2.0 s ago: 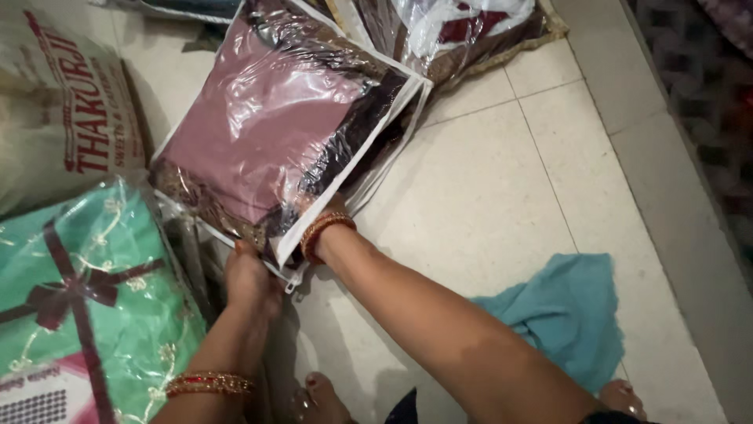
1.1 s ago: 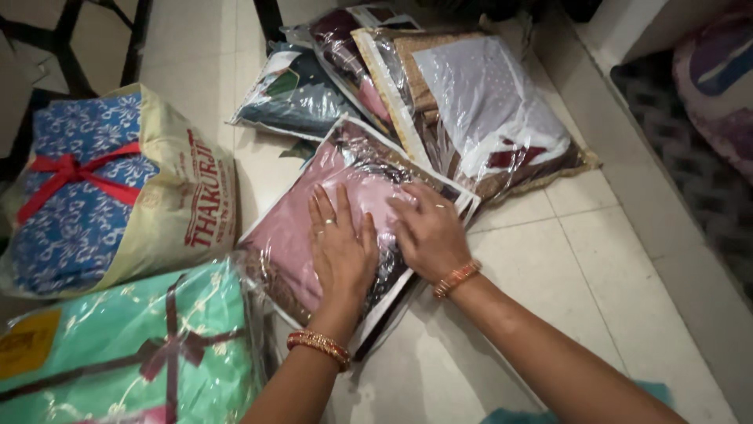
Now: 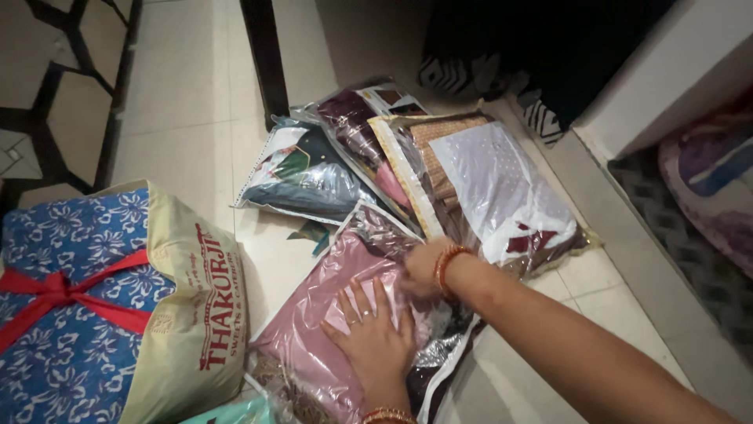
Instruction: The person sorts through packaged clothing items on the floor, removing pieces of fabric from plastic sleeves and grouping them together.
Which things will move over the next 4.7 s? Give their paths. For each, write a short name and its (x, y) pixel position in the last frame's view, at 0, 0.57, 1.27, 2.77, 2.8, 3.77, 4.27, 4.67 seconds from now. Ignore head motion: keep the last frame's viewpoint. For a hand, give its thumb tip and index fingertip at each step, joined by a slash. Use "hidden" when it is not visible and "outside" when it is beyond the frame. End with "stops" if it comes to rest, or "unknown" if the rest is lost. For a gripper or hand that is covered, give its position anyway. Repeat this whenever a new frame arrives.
gold-edged sleeve with lavender garment: (488, 194) (495, 187) (538, 180) (637, 224) stops
grey-edged clear zip bag of assorted fabrics: (359, 135) (359, 135) (369, 152) (377, 187) (377, 187) (397, 221) (388, 222) (452, 242)
flat printed cotton packet: (394, 100) (394, 100) (394, 100) (412, 185) (412, 185) (398, 188) (390, 191) (446, 210)
maroon fabric with gold stripes: (349, 118) (349, 118) (349, 118) (341, 138) (342, 138) (363, 252) (349, 257) (480, 263)
folded rose pink fabric: (389, 180) (389, 180) (401, 185) (352, 221) (358, 218) (437, 258) (456, 252) (526, 201)
left hand: (406, 309)/(373, 277) (402, 299)/(366, 276) (429, 217)/(395, 218) (328, 248)/(336, 252) (333, 245)/(341, 248) (287, 267)/(276, 253) (285, 311)/(272, 297) (335, 332)/(337, 321)
right hand: (400, 287)/(404, 268) (425, 224)/(426, 219) (459, 207)/(454, 199) (411, 296)/(439, 230) (411, 294)/(437, 230) (449, 271)/(450, 254) (404, 290)/(395, 283) (544, 263)/(520, 252)

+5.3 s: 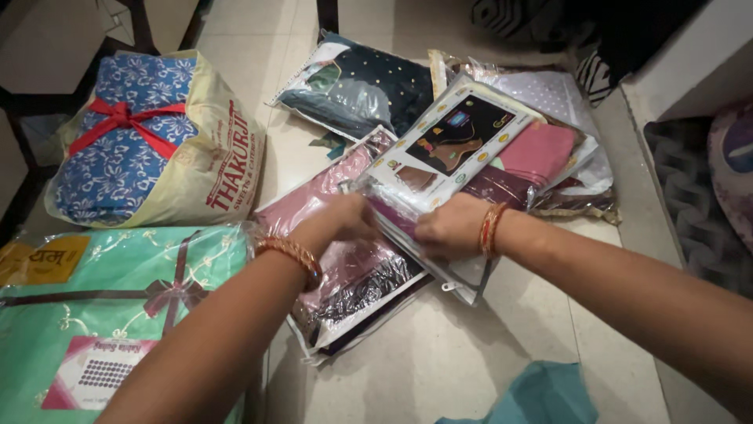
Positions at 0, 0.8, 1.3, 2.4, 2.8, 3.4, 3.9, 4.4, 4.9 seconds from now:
grey-edged clear zip bag of assorted fabrics: (471, 177) (475, 177) (473, 180) (507, 168) (540, 156) (556, 148) (547, 143) (549, 157) (547, 143)
flat printed cotton packet: (453, 144) (453, 145) (448, 147) (478, 135) (492, 129) (497, 130) (509, 147) (525, 167) (513, 147)
maroon fabric with gold stripes: (500, 188) (493, 205) (493, 201) (579, 150) stops
purple sequined fabric: (394, 221) (414, 230) (413, 229) (520, 201) stops
folded rose pink fabric: (538, 151) (551, 157) (546, 155) (602, 94) stops
left hand: (377, 241)/(375, 235) (461, 294)/(448, 295) (372, 224)/(361, 221) (480, 241)/(493, 181) (498, 204)/(520, 188) (531, 191)/(529, 190) (520, 217)/(530, 207) (503, 265)/(517, 223) (454, 215)/(458, 168)
right hand: (424, 257)/(432, 239) (485, 304)/(478, 297) (486, 314)/(477, 301) (528, 184)/(533, 180) (592, 187)/(568, 173) (608, 203)/(574, 167) (607, 198)/(573, 167) (547, 298)/(532, 246) (551, 218)/(525, 202)

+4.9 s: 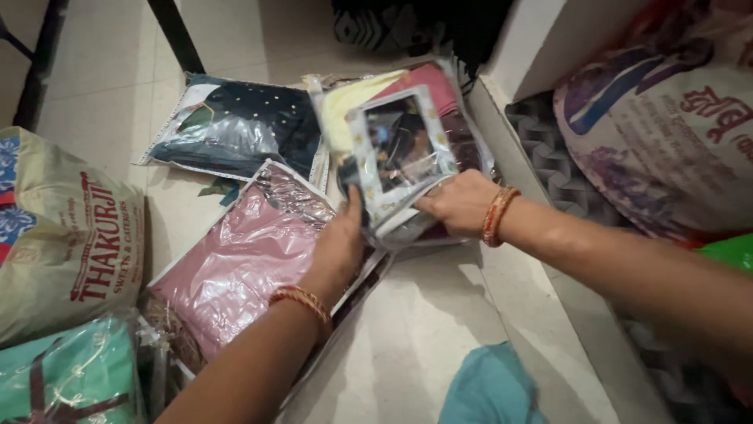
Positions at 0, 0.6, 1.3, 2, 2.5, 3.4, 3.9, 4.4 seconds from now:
grey-edged clear zip bag of assorted fabrics: (406, 153) (401, 125) (401, 125) (401, 125) (402, 126) (387, 120) (384, 131) (387, 132)
flat printed cotton packet: (400, 153) (429, 153) (483, 163) (521, 295) (495, 262) stops
maroon fabric with gold stripes: (464, 144) (464, 144) (464, 144) (464, 144) (464, 144) (409, 114) (399, 140) (433, 215)
left hand: (358, 235)/(349, 187) (369, 212)/(374, 185) (414, 196)/(425, 184) (459, 275)/(470, 253) (371, 211)/(361, 180) (404, 185)/(397, 142) (380, 212)/(387, 183) (400, 283)/(414, 262)
right hand: (446, 215)/(420, 206) (457, 107)/(443, 107) (530, 43)/(503, 70) (533, 210)/(540, 189) (403, 254)/(389, 217) (394, 224)/(411, 185) (429, 199)/(410, 215) (421, 278)/(419, 259)

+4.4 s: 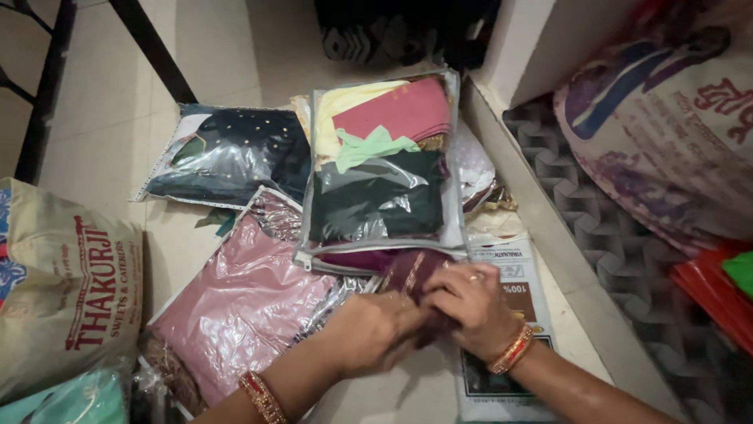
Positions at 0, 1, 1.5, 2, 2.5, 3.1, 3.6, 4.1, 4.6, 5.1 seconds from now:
grey-edged clear zip bag of assorted fabrics: (382, 167) (386, 167) (379, 180) (383, 180) (383, 180) (383, 180) (380, 178) (382, 183) stops
maroon fabric with gold stripes: (418, 289) (431, 385) stops
dark green folded fabric: (376, 200) (383, 212) (410, 327) (446, 348) (500, 357) (534, 386) stops
mint green cloth: (373, 147) (373, 147) (373, 147) (460, 287) (455, 291) (506, 293) stops
crumpled beige cloth: hidden hidden (386, 224) (386, 224) (386, 224) (386, 224) (390, 229) (413, 256) (420, 317) (408, 350)
purple sequined fabric: (359, 259) (359, 259) (359, 259) (359, 259) (359, 259) (359, 259) (403, 206) (400, 234) (408, 292) (414, 313)
left hand: (407, 325)/(421, 302) (376, 253)/(387, 225) (360, 354)/(390, 328) (401, 407)/(435, 390) (397, 345)/(421, 324) (369, 311)/(385, 274) (384, 300)/(396, 273) (408, 271)/(363, 225) (406, 297)/(412, 298) (400, 339)/(395, 335)
right hand: (430, 316)/(426, 297) (455, 243)/(440, 251) (454, 257)/(455, 259) (481, 336)/(459, 306) (485, 292)/(469, 281) (410, 312)/(413, 268) (420, 302)/(421, 248) (428, 318)/(415, 299) (426, 373)/(428, 282) (435, 381)/(400, 322)

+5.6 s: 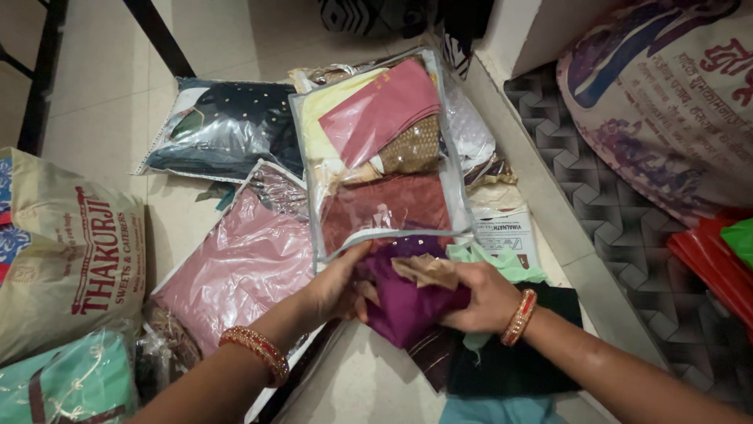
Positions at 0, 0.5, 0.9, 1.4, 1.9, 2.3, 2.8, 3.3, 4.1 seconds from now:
grey-edged clear zip bag of assorted fabrics: (379, 155) (372, 149) (373, 166) (373, 145) (367, 139) (366, 144) (371, 162) (362, 156) (367, 170)
crumpled beige cloth: (424, 271) (437, 311) (471, 278) (420, 252) (415, 298) stops
purple sequined fabric: (409, 294) (424, 297) (454, 300) (426, 258) (424, 337) stops
folded rose pink fabric: (379, 112) (379, 112) (379, 112) (379, 112) (374, 108) (388, 166) (393, 216) (370, 238) (248, 273)
left hand: (371, 239)/(390, 286) (347, 214)/(368, 224) (385, 236)/(380, 195) (401, 179)/(378, 144) (396, 181)/(368, 148) (403, 238)/(395, 228) (404, 256)/(409, 251) (355, 252)/(343, 206) (218, 327)/(235, 308)
right hand: (439, 318)/(424, 273) (479, 336)/(434, 306) (517, 304)/(474, 278) (457, 293)/(422, 239) (427, 272)/(413, 199) (437, 284)/(409, 226) (422, 228)/(428, 248) (417, 200)/(400, 212) (293, 281)/(295, 267)

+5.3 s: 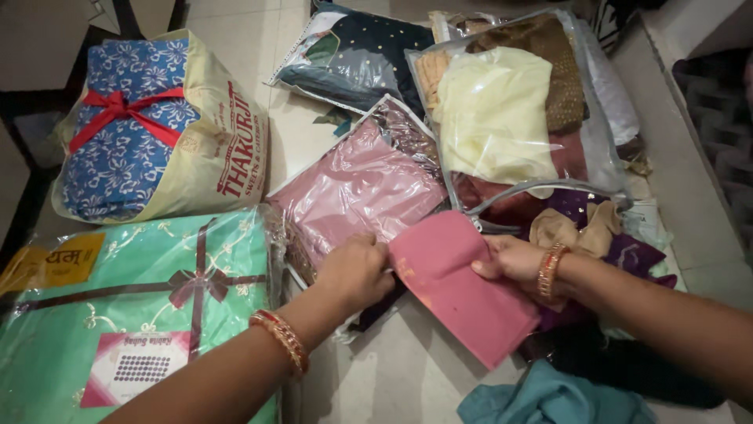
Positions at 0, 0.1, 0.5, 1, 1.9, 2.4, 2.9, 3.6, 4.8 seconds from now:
clear sleeve with pink and black saree: (359, 210) (359, 211) (367, 209) (358, 201) (372, 188) (386, 181) stops
grey-edged clear zip bag of assorted fabrics: (515, 118) (515, 118) (515, 118) (515, 118) (515, 118) (508, 95) (498, 112) (507, 110) (490, 159)
folded rose pink fabric: (462, 286) (473, 299) (461, 278) (402, 201) (403, 175) (380, 170) (380, 170) (380, 170) hidden
left hand: (388, 284)/(376, 257) (385, 271)/(376, 264) (383, 251)/(375, 248) (384, 264)/(376, 257) (403, 184)/(390, 152) (488, 119)/(479, 76) (491, 173)/(490, 131) (488, 179)/(488, 137) outside
right hand: (471, 266)/(453, 250) (479, 279)/(456, 265) (469, 274)/(451, 259) (425, 210)/(424, 202) (396, 230)/(405, 199) (495, 186)/(498, 181) (502, 195)/(514, 158) (496, 205)/(518, 159) (576, 63)/(592, 42)

